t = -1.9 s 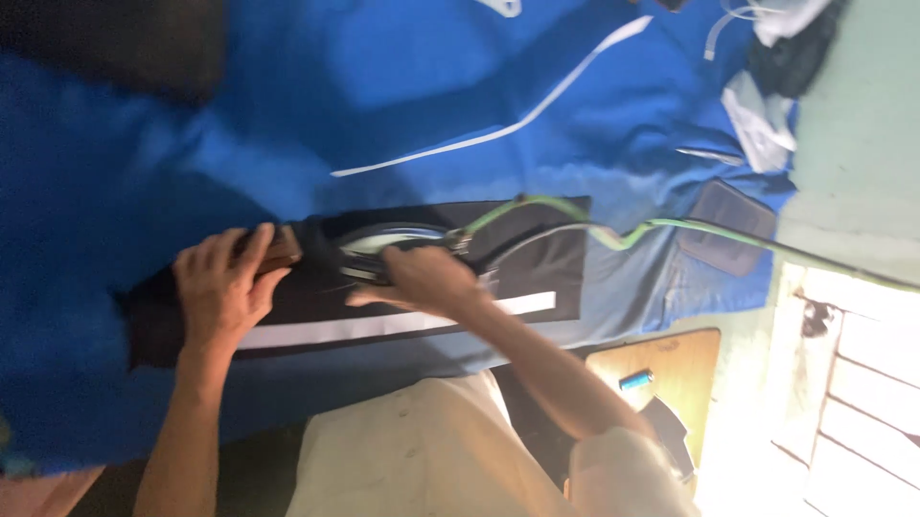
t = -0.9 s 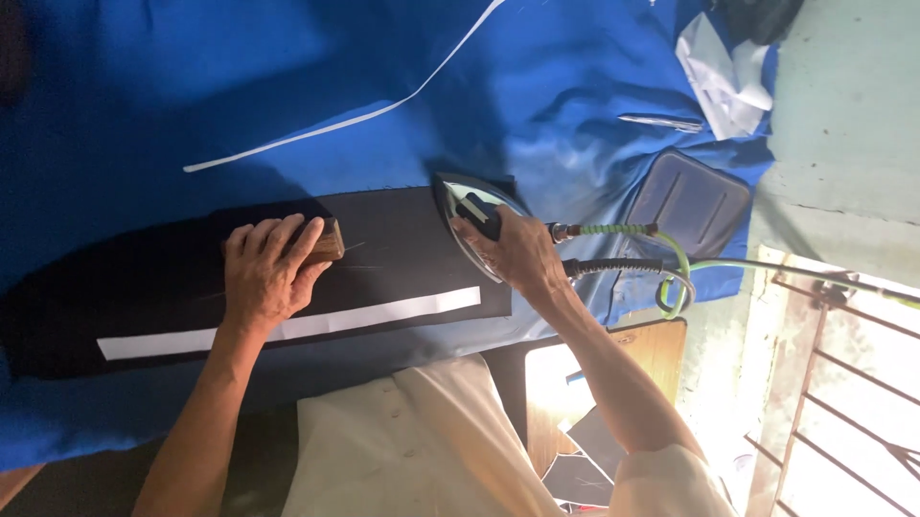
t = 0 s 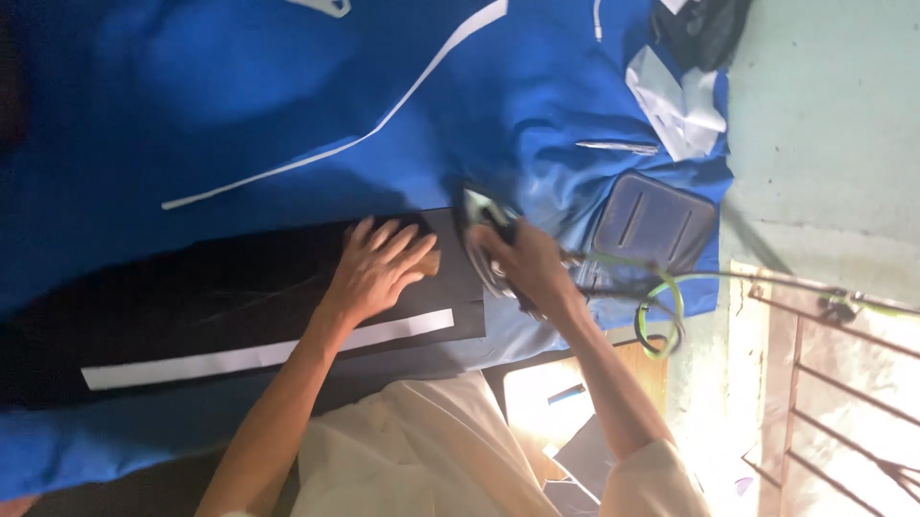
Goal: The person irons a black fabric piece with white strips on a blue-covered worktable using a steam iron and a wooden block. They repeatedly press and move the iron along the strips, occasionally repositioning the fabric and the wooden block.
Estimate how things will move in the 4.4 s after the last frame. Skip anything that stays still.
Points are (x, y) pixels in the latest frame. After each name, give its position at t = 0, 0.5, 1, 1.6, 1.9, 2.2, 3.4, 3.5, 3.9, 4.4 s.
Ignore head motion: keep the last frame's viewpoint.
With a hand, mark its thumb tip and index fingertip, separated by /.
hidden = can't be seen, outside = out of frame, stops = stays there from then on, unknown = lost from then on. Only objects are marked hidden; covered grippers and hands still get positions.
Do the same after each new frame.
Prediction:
steam iron: (500, 247) (612, 297) stops
wooden block: (395, 256) (411, 196) stops
long white strip: (367, 136) (358, 132) (219, 235) (200, 338) (259, 340) (283, 323) (286, 321) (288, 319) stops
left hand: (422, 272)/(437, 238) (386, 118)/(379, 108) (237, 210)/(240, 223) (182, 342)/(211, 320) (250, 338)/(274, 361) (221, 332)/(231, 353) (217, 376)/(202, 346) (234, 375)/(221, 347) (295, 364)/(290, 332) (300, 363)/(294, 332)
right hand: (474, 226)/(497, 253) (652, 252)/(631, 303) (430, 295)/(387, 315) (370, 320)/(359, 318) (333, 339)/(319, 341) (360, 320)/(352, 319) (368, 339)/(382, 313) (371, 336)/(382, 310) (362, 339)/(378, 311) (554, 320)/(589, 310)

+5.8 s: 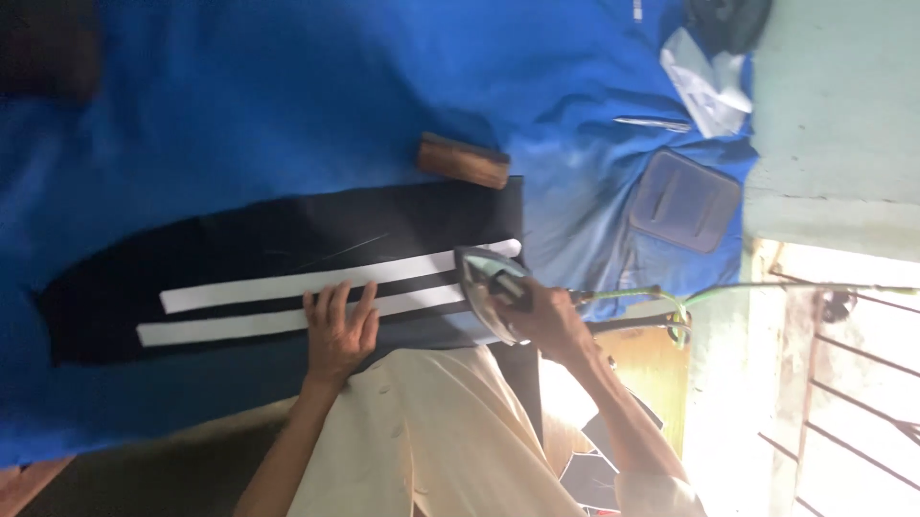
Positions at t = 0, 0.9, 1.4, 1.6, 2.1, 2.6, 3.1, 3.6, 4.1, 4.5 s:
steam iron: (500, 292) (459, 279) (434, 274) (428, 275) stops
left hand: (375, 315)/(375, 287) (374, 313)/(374, 286) (313, 322)/(310, 296) (302, 323)/(298, 297) (298, 322)/(293, 295) (298, 322)/(295, 296) (299, 321)/(295, 296) (296, 322)/(293, 295) stops
right hand: (485, 310)/(504, 295) (438, 309)/(456, 303) (427, 315)/(437, 306) (419, 313)/(429, 304) (418, 316)/(429, 303) stops

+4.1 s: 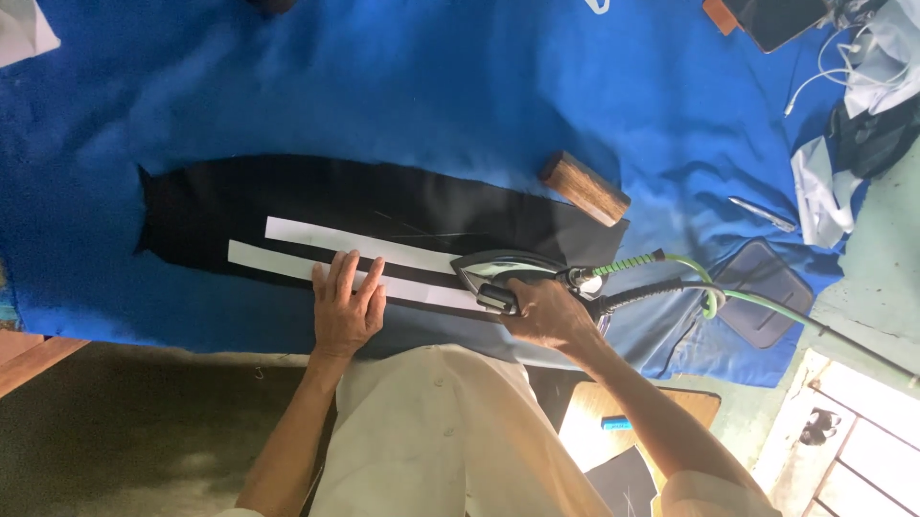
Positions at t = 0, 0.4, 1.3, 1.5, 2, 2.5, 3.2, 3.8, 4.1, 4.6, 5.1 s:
steam iron: (519, 281) (519, 281) (519, 283) (519, 283) (514, 293) (428, 267) (420, 265) (417, 264) (411, 264) stops
left hand: (382, 287)/(386, 261) (383, 287)/(384, 260) (375, 286)/(380, 261) (351, 279)/(355, 253) (347, 275)/(352, 251) (326, 266)/(332, 248) (315, 274)/(319, 251) (304, 265)/(311, 248) (279, 252)/(283, 236) (270, 221)/(258, 223) (267, 217)/(255, 223)
right hand: (495, 318)/(513, 310) (500, 317)/(515, 311) (503, 315)/(513, 309) (504, 313)/(514, 310) (495, 326)/(508, 311) (405, 309)/(413, 287) (403, 304)/(416, 291) (400, 304)/(415, 294) (396, 304)/(408, 295) (387, 300)/(400, 295) (384, 299)/(399, 294)

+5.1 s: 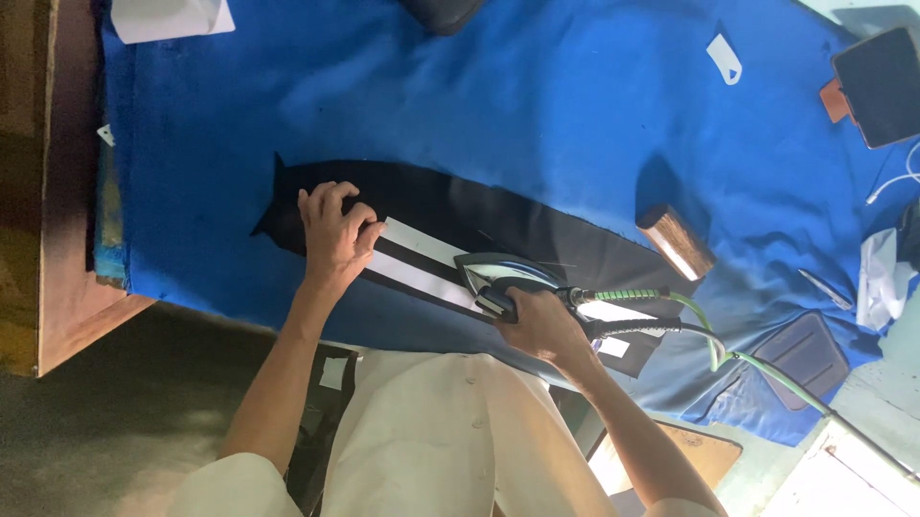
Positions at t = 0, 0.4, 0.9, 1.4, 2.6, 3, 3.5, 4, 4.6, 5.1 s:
steam iron: (516, 287) (516, 286) (538, 296) (500, 292) (432, 239) (442, 258) (410, 223) (417, 223) (412, 228) (411, 231)
wooden block: (676, 243) (676, 243) (676, 243) (676, 243) (676, 243) (676, 245) (530, 99) (240, 195) stops
left hand: (383, 220)/(369, 222) (384, 220)/(369, 222) (384, 218)/(369, 221) (379, 216)/(368, 220) (556, 191)/(564, 173) (643, 264)/(709, 252) (513, 122)/(577, 86) (267, 211)/(232, 167) (286, 186)/(231, 150) (283, 185)/(229, 156)
right hand: (492, 320)/(503, 317) (493, 317)/(502, 317) (518, 329)/(528, 321) (482, 333)/(494, 314) (397, 238)/(407, 239) (372, 218)/(383, 204) (376, 224)/(388, 231) (383, 251)/(402, 243) (395, 262)/(403, 250) (385, 255)/(402, 252)

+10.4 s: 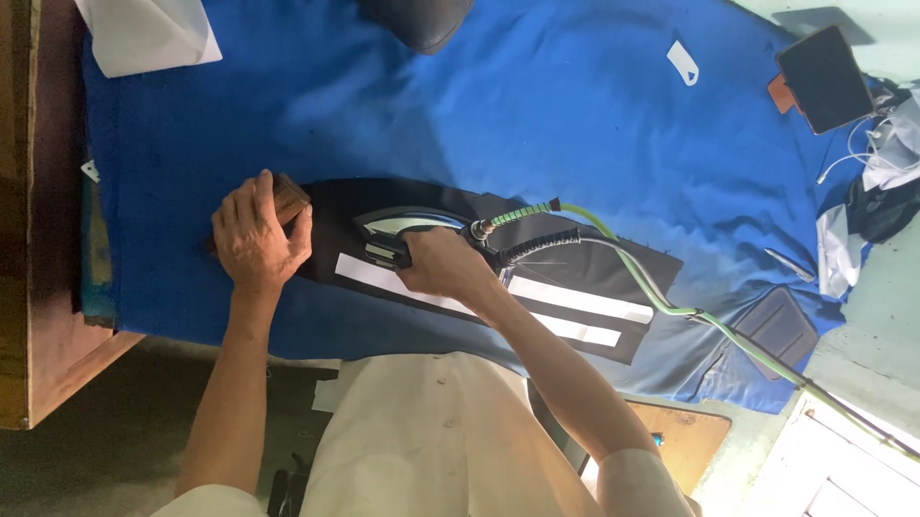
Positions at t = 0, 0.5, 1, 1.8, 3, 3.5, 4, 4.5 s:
steam iron: (420, 243) (448, 262) (532, 289) (519, 285) stops
wooden block: (269, 208) (323, 230) (411, 254) (417, 231) stops
left hand: (309, 202)/(266, 173) (370, 243)/(361, 204) (439, 285)/(465, 257) (458, 252)/(462, 214) stops
right hand: (401, 269)/(412, 269) (429, 292)/(433, 272) (517, 316)/(524, 302) (498, 316)/(514, 307) (503, 316)/(512, 306) stops

